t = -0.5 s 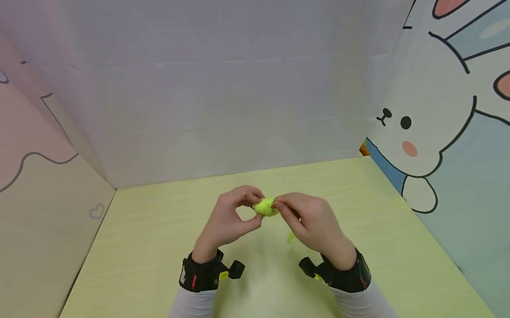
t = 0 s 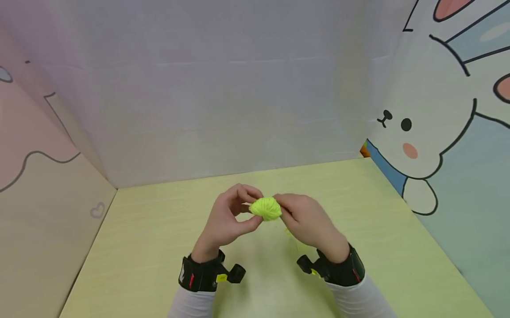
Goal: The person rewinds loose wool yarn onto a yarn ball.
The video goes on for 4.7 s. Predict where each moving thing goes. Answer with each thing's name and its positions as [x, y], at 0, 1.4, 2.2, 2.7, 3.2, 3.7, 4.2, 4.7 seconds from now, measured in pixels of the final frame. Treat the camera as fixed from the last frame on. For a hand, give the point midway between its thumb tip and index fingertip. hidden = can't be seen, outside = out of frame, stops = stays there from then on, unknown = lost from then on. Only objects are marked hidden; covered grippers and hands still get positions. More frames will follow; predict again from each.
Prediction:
neon yellow yarn ball: [266, 208] [271, 221] [248, 183] [266, 209] [261, 209] [242, 178] [264, 201] [257, 204]
left hand: [257, 213] [262, 222] [241, 191] [257, 214] [253, 211] [236, 185] [257, 207] [248, 208]
right hand: [270, 207] [277, 200] [257, 227] [276, 204] [267, 209] [258, 231] [270, 215] [267, 208]

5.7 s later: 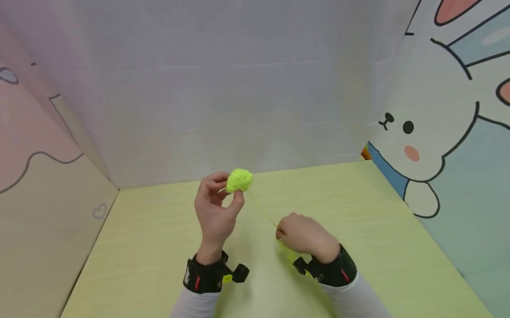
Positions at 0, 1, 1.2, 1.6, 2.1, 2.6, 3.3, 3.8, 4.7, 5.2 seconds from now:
neon yellow yarn ball: [239, 180] [258, 192] [268, 205] [272, 217] [263, 185] [267, 190] [271, 211] [256, 189] [272, 214] [256, 190]
left hand: [232, 190] [252, 199] [259, 211] [262, 220] [256, 193] [259, 199] [270, 212] [255, 191] [270, 216] [254, 194]
right hand: [279, 237] [267, 213] [279, 203] [277, 202] [267, 217] [275, 215] [276, 200] [265, 222] [278, 200] [264, 217]

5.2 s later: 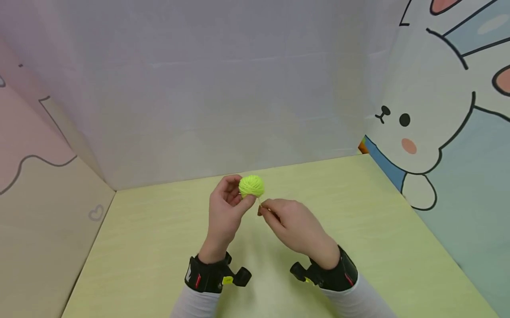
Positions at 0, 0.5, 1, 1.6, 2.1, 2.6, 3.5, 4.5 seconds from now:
neon yellow yarn ball: [252, 186] [263, 199] [264, 208] [254, 185] [269, 209] [258, 192] [262, 224] [261, 206]
left hand: [250, 190] [260, 200] [261, 210] [252, 188] [266, 209] [254, 195] [258, 224] [257, 208]
right hand: [260, 213] [272, 206] [268, 202] [261, 221] [276, 199] [263, 211] [267, 206] [272, 208]

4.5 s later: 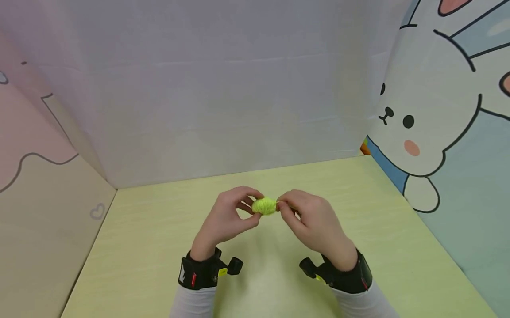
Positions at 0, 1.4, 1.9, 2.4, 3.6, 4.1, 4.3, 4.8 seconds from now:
neon yellow yarn ball: [265, 206] [262, 217] [246, 193] [261, 207] [259, 203] [266, 224] [254, 197] [240, 189]
left hand: [261, 208] [257, 216] [244, 196] [258, 208] [256, 205] [261, 221] [251, 198] [239, 193]
right hand: [276, 208] [281, 199] [264, 230] [278, 217] [284, 213] [278, 206] [269, 220] [271, 229]

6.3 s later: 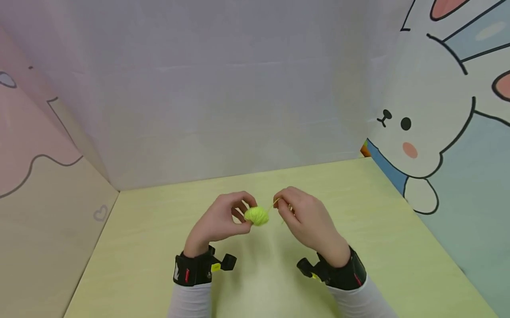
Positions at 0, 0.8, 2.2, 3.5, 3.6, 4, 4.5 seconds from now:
neon yellow yarn ball: [257, 216] [233, 183] [243, 190] [237, 198] [234, 186] [237, 191] [258, 213]
left hand: [252, 216] [230, 187] [239, 192] [236, 201] [231, 191] [236, 195] [253, 213]
right hand: [274, 205] [254, 235] [263, 217] [262, 218] [258, 226] [259, 227] [265, 205]

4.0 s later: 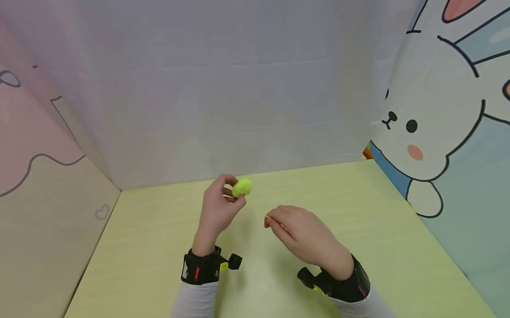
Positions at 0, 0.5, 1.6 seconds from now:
neon yellow yarn ball: [242, 187] [265, 210] hidden
left hand: [242, 192] [260, 210] unknown
right hand: [266, 225] [272, 202] unknown

